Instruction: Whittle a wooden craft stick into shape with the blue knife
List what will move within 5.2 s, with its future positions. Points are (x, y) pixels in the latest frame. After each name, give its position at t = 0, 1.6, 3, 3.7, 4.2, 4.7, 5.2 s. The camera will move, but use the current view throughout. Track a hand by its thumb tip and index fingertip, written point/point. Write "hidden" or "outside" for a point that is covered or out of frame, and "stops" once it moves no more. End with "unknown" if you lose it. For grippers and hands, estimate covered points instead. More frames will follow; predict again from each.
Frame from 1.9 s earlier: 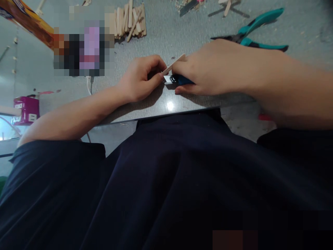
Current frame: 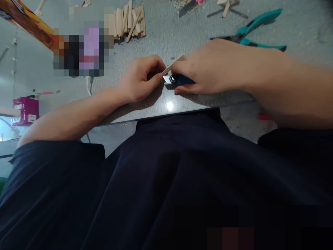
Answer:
blue utility knife: (181, 80) (180, 76) (179, 75) (179, 73) (178, 75) (176, 73) (175, 74)
wooden craft stick: (173, 65) (172, 65) (169, 71) stops
left hand: (165, 80)/(161, 77) (170, 74)/(162, 78) (166, 74)/(158, 77) (160, 75)/(159, 76) (158, 79)/(161, 77) (156, 78)/(162, 75) (156, 76)/(158, 78)
right hand: (175, 88)/(177, 77) (172, 85)/(173, 81) (171, 82)/(180, 77) (171, 83)/(181, 79) (170, 81)/(180, 76) (167, 79)/(179, 75) (167, 79)/(179, 75)

